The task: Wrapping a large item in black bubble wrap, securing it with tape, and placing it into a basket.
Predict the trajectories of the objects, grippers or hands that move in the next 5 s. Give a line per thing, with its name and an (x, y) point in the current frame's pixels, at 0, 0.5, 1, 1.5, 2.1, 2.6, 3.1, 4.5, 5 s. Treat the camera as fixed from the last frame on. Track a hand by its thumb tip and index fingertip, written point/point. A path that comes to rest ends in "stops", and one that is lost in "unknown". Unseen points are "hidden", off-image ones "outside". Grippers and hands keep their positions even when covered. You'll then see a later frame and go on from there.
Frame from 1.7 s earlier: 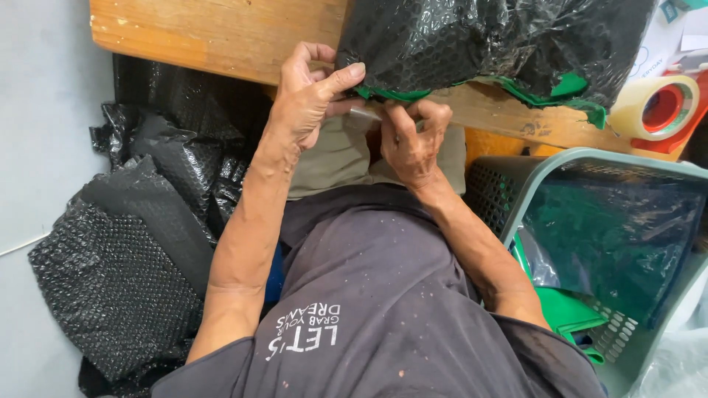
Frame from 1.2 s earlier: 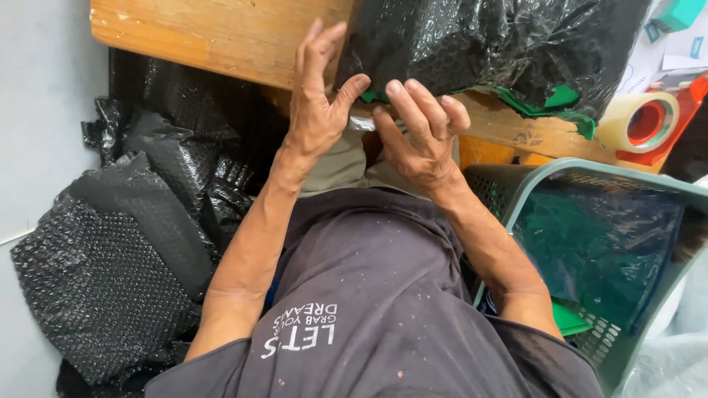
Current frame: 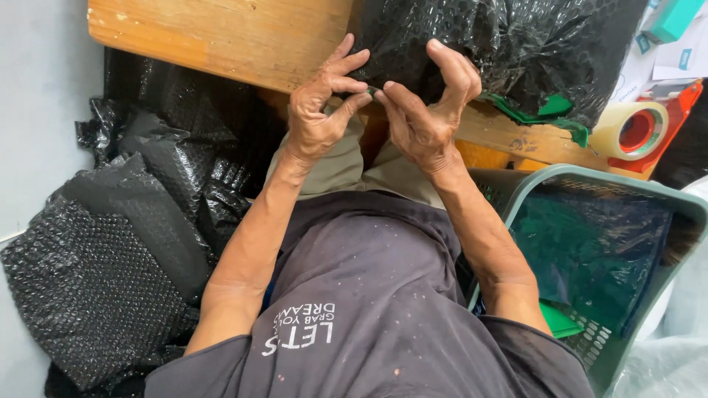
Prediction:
strip of clear tape: (372, 93) (373, 80) (367, 77) (369, 77) hidden hidden hidden hidden hidden
left hand: (370, 95)/(367, 90) (366, 77)/(344, 65) (360, 71)/(337, 60) (363, 61)/(340, 64) (376, 70)/(350, 70) (373, 70)/(352, 68) (371, 73)/(343, 68) (368, 62)/(345, 70) (366, 66)/(332, 60)
right hand: (382, 86)/(387, 87) (388, 68)/(421, 66) (380, 60)/(404, 50) (369, 115)/(383, 69) (373, 79)/(365, 109) (387, 66)/(380, 84) (379, 70)/(382, 107) (378, 72)/(378, 71) (377, 73)/(374, 80)

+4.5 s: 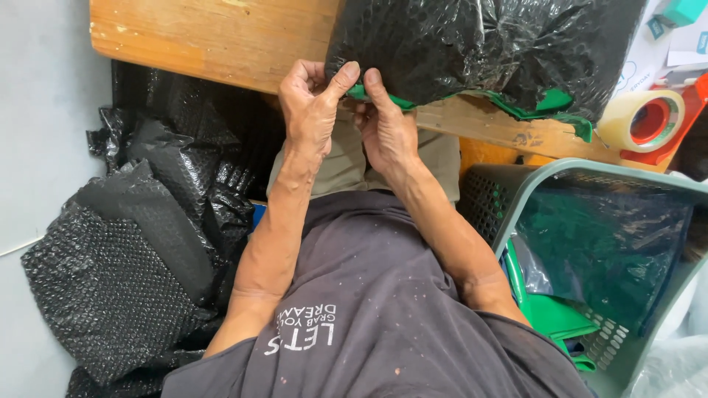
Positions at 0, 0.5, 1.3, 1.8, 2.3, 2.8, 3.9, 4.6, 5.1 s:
large black bubble-wrapped package: (482, 51) (482, 53) (482, 53) (482, 50) (432, 43) (458, 28) (461, 27) (436, 31) (447, 29)
red tape dispenser with clear tape roll: (649, 123) (649, 123) (649, 123) (649, 123) (649, 123) (649, 123) (649, 123) (663, 124) (668, 127)
left hand: (357, 66)/(335, 74) (356, 69)/(323, 65) (359, 87)/(325, 73) (358, 80)/(330, 75) (289, 88)/(260, 77) outside (391, 29)/outside (395, 37)/outside (394, 39)/outside
right hand: (368, 75)/(370, 73) (368, 76)/(366, 83) (375, 88)/(365, 111) (374, 156)/(374, 135) (529, 91)/(562, 64) (378, 175)/(412, 122) (491, 81)/(536, 47) (679, 122)/outside (683, 137)/outside

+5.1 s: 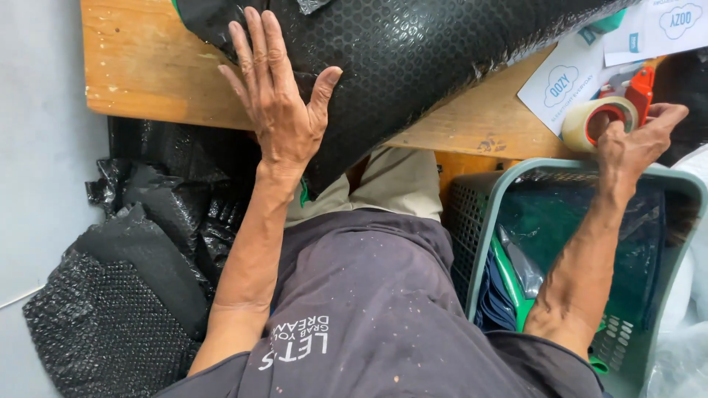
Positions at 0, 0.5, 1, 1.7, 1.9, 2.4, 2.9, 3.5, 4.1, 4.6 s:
large black bubble-wrapped package: (387, 57) (367, 70) stops
red tape dispenser with clear tape roll: (611, 119) (516, 131) (450, 167) (441, 191) (442, 193) (442, 188) (439, 168) (514, 161) (584, 113) (584, 112)
strip of clear tape: hidden hidden hidden (405, 162) (405, 163) (420, 163) (434, 163) (465, 162) (425, 131) (423, 143)
left hand: (340, 71)/(267, 18) (382, 126)/(406, 104) (416, 145)/(405, 123) (403, 153)/(379, 118) (398, 151)/(375, 120) (413, 160)/(406, 131) (445, 204)/(478, 180) (456, 171)/(441, 121) (400, 120)/(381, 85) (396, 127)/(379, 94)
right hand: (628, 127)/(651, 116) (536, 158)/(548, 138) (459, 168)/(469, 165) (450, 199)/(437, 180) (448, 204)/(438, 181) (454, 202)/(435, 175) (453, 187)/(457, 186) (523, 183)/(536, 126) (587, 116)/(593, 107) (477, 129)/(452, 123)

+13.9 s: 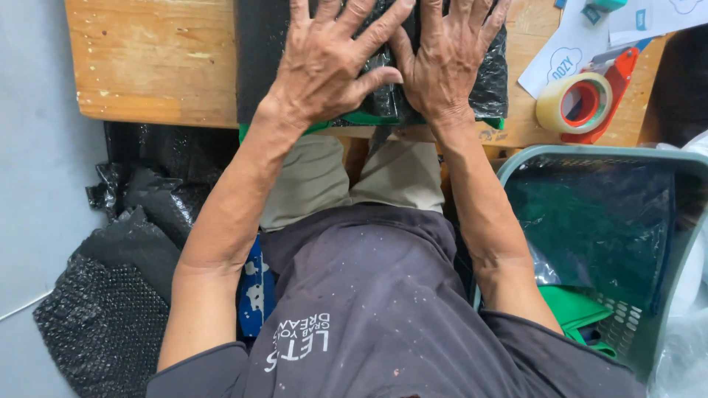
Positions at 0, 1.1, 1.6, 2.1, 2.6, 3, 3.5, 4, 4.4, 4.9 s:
large black bubble-wrapped package: (374, 57) (381, 71) (374, 72) (375, 70) (388, 54) (376, 47) (396, 36) (395, 74) stops
red tape dispenser with clear tape roll: (586, 102) (586, 102) (586, 102) (586, 102) (586, 102) (587, 103) (600, 112) (449, 169) (417, 182) (409, 200)
strip of clear tape: hidden hidden hidden hidden hidden hidden hidden hidden (386, 149) (363, 157)
left hand: (403, 80)/outside (396, 139)/(380, 117) (373, 137)/(372, 133) (343, 172)/(346, 165) (403, 138)/(399, 91) (375, 105)/(403, 69) (455, 155)/(437, 80) (406, 141)/(417, 127) (386, 150)/(382, 131) (345, 138)/(341, 116)
right hand: (386, 17)/outside (414, 132)/(402, 120) (410, 133)/(397, 126) (407, 134)/(399, 121) (503, 131)/(500, 128) (586, 104)/(616, 91) (612, 144)/(649, 106) (466, 176)/(471, 156) (433, 186)/(427, 167) (420, 213)/(401, 189)

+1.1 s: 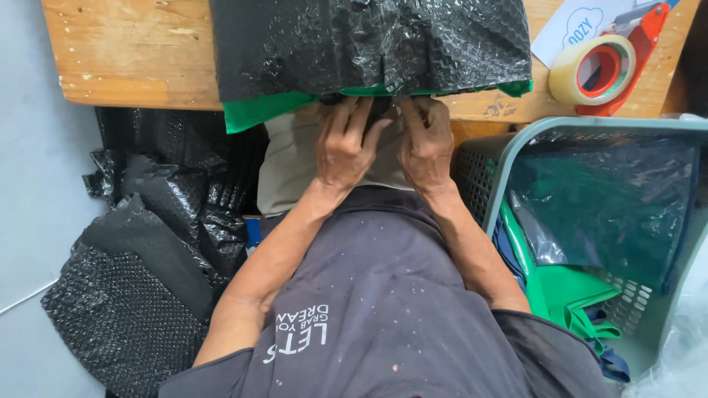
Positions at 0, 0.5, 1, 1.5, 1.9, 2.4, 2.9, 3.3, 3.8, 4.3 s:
large black bubble-wrapped package: (371, 46) (365, 48) (365, 46) (375, 27) (366, 19) (383, 5) (380, 50) stops
red tape dispenser with clear tape roll: (603, 70) (603, 70) (603, 70) (603, 70) (600, 75) (614, 85) (447, 152) (413, 167) (406, 186) (401, 189)
strip of clear tape: hidden hidden hidden hidden hidden hidden hidden (379, 133) (353, 142) (341, 142)
left hand: (391, 121)/(374, 98) (368, 119)/(368, 115) (338, 157)/(342, 149) (395, 121)/(388, 68) (369, 85)/(396, 44) (452, 138)/(432, 55) (399, 124)/(412, 108) (379, 134)/(375, 113) (333, 123)/(328, 98) (307, 116)/(292, 85)
right hand: (410, 113)/(397, 100) (407, 114)/(394, 107) (404, 116)/(395, 101) (506, 110)/(502, 107) (599, 77)/(633, 61) (626, 121)/(670, 77) (465, 159)/(469, 138) (430, 172)/(421, 151) (417, 200)/(395, 176) (415, 211)/(397, 179)

